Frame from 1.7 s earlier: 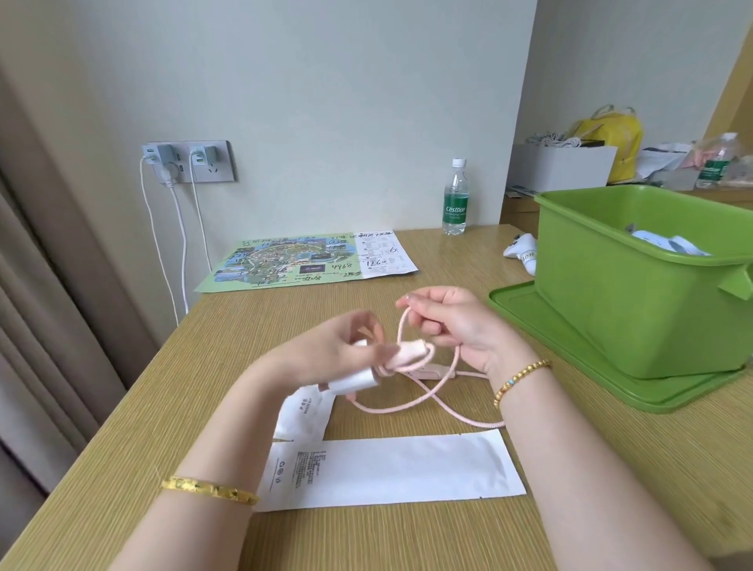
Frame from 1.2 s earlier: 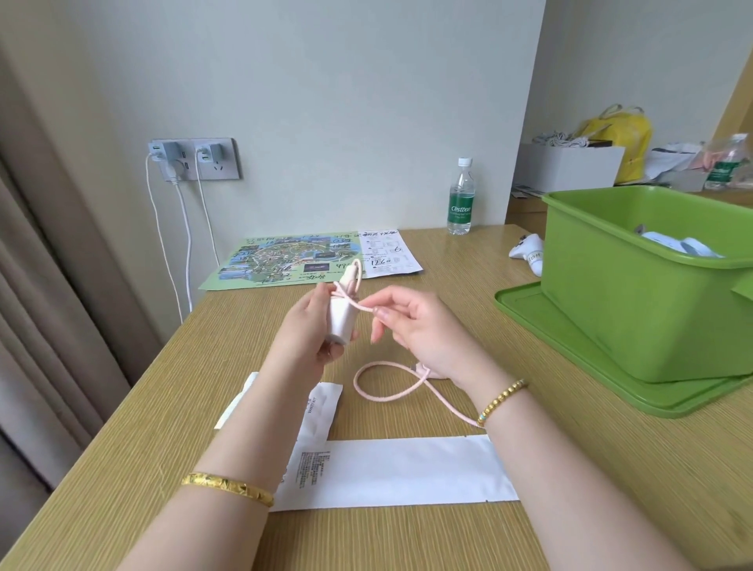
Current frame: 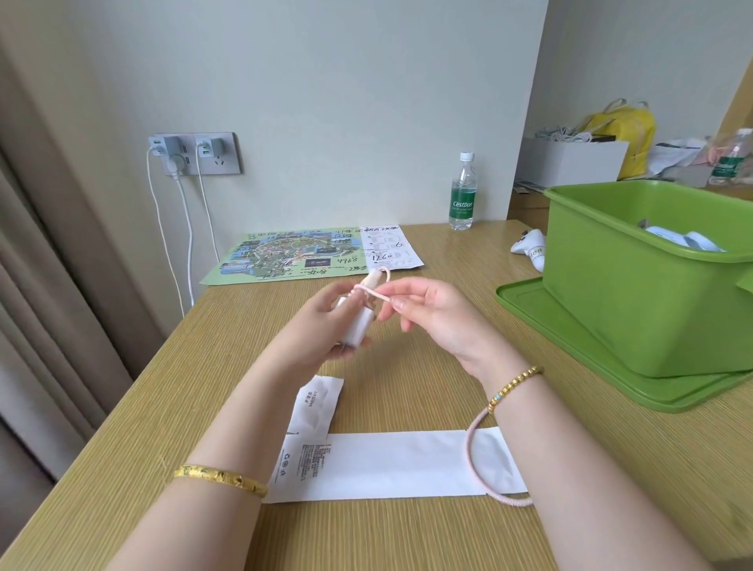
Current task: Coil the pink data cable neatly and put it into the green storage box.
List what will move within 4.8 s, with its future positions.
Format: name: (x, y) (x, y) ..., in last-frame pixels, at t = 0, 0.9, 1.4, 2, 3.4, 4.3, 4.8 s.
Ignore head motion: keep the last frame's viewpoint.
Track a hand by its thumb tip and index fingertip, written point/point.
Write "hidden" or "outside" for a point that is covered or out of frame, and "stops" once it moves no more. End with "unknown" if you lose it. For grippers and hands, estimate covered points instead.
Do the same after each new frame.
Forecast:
pink cable with white charger: (361, 306) (391, 373) (356, 304) (356, 302) (369, 297) (386, 366) (358, 308)
left hand: (365, 288)/(375, 291) (413, 360)/(398, 366) (336, 275)/(366, 295) (352, 267)/(367, 282) (364, 281)/(383, 293) (405, 356)/(385, 360) (354, 279)/(369, 289)
right hand: (392, 301)/(371, 293) (396, 319)/(404, 316) (377, 309)/(359, 299) (393, 311)/(380, 306) (390, 302)/(354, 271) (391, 314)/(403, 330) (385, 294)/(364, 292)

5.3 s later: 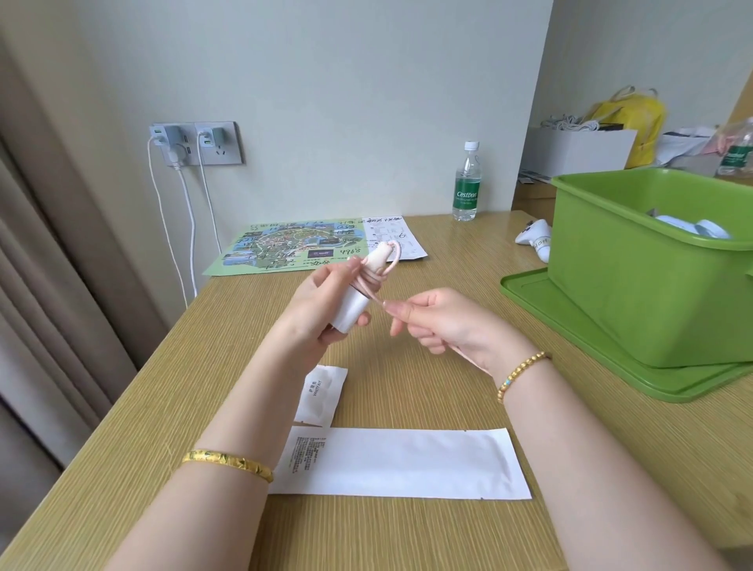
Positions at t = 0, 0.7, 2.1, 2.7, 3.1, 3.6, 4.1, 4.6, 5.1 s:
pink cable with white charger: (362, 288) (364, 307) (379, 279) (382, 287) (384, 272) (376, 277) (382, 291) stops
left hand: (357, 260)/(366, 272) (387, 293)/(371, 287) (388, 263)/(379, 262) (362, 262)/(382, 278) (381, 268)/(381, 258) (377, 268)/(372, 263) (382, 280)/(385, 268) (375, 278)/(377, 279) (376, 275)/(381, 275)
right hand: (382, 305)/(394, 330) (395, 283)/(376, 292) (424, 286)/(438, 277) (399, 285)/(385, 265) (395, 282)/(384, 257) (398, 285)/(382, 282) (405, 298)/(389, 293) (401, 300)/(399, 317) (425, 253)/(409, 257)

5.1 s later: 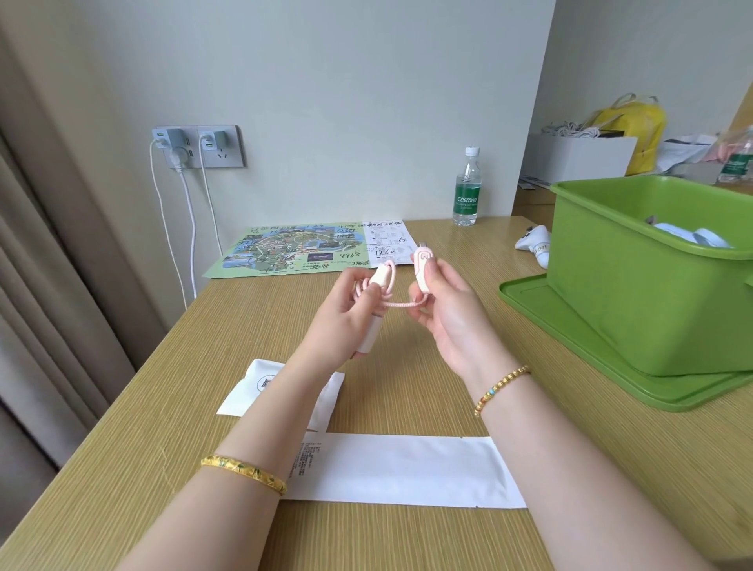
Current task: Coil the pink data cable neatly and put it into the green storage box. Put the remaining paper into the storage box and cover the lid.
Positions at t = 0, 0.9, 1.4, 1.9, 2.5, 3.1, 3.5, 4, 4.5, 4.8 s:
pink cable with white charger: (378, 300) (377, 315) (378, 309) (378, 303) (383, 289) (611, 147) (667, 220) (680, 228) stops
long white paper packet: (398, 470) (398, 470) (398, 470) (398, 470) (398, 470) (398, 470) (416, 452) (401, 440) (401, 440) (408, 440)
small white paper sachet: (271, 393) (271, 393) (271, 393) (271, 393) (271, 393) (271, 393) (271, 393) (271, 393) (297, 406) (288, 412)
left hand: (374, 280)/(379, 280) (377, 293)/(386, 300) (379, 278)/(396, 293) (366, 278)/(382, 289) (372, 282)/(376, 268) (499, 426)/(483, 389) (505, 417)/(481, 386) (392, 332)/(381, 306) (344, 371)/(319, 338) (329, 417)/(330, 345)
right hand: (423, 259)/(407, 262) (400, 294)/(378, 295) (405, 276)/(390, 276) (427, 256)/(403, 268) (380, 315)/(374, 289) (610, 180)/(618, 171) (698, 217)/(704, 228) (432, 317)/(428, 308) (391, 416)/(396, 379) (417, 438)/(409, 384)

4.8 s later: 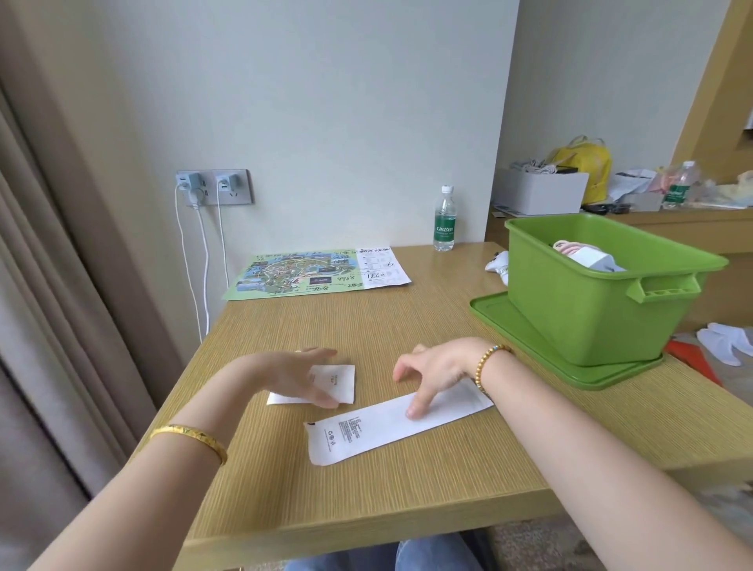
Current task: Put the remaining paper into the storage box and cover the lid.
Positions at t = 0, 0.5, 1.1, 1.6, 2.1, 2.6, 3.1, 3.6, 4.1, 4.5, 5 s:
long white paper packet: (397, 420) (412, 366) (610, 122) hidden hidden hidden hidden hidden hidden hidden hidden
small white paper sachet: (315, 385) (339, 326) (515, 211) (586, 207) (627, 220) (365, 255) stops
green storage box: (602, 288) (602, 288) (602, 288) (602, 288) (602, 288) (591, 295) (587, 295) (519, 264) (380, 308) (382, 304) (377, 296)
left hand: (336, 402)/(334, 350) (334, 323)/(331, 339) (463, 224)/(455, 201) (526, 210)/(527, 205) (589, 220)/(575, 224) (554, 253)/(508, 242) (546, 262)/(513, 228) (467, 240)/(443, 199) (330, 280)/(293, 242) (372, 252)/(333, 234) (378, 275)/(356, 264)
right hand: (402, 414)/(396, 378) (413, 376)/(435, 349) (629, 157)/(622, 147) (635, 257)/(637, 264) (668, 224)/(634, 227) (644, 242)/(619, 237) (659, 262)/(651, 254) (588, 228)/(578, 213) (432, 260)/(424, 248) (418, 246)/(424, 261) (417, 290)/(423, 250)

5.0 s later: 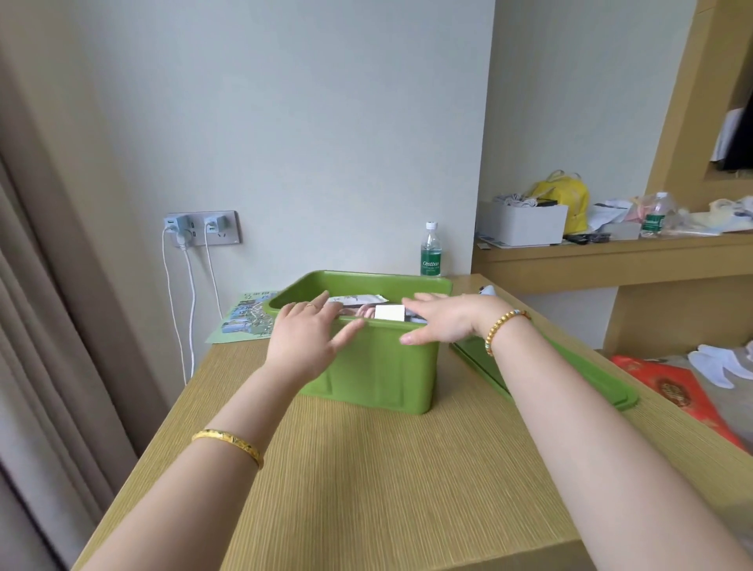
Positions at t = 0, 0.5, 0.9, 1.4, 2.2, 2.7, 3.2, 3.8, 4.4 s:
green box lid: (559, 365) (559, 365) (561, 365) (545, 266) (346, 183) (335, 219) (346, 238) (361, 281) (366, 292)
left hand: (360, 322)/(339, 309) (400, 331)/(396, 305) (495, 396)/(496, 390) (541, 283)/(489, 264) (294, 178)/(254, 190) (253, 216)/(242, 230) (261, 234)/(268, 258) (279, 286)/(279, 302) (291, 307)/(274, 307)
right hand: (399, 336)/(405, 294) (473, 347)/(489, 332) (527, 390)/(528, 383) (574, 320)/(581, 315) (441, 218)/(439, 218) (428, 191)/(432, 211) (437, 234)/(434, 252) (436, 271)/(438, 281) (426, 285)/(420, 290)

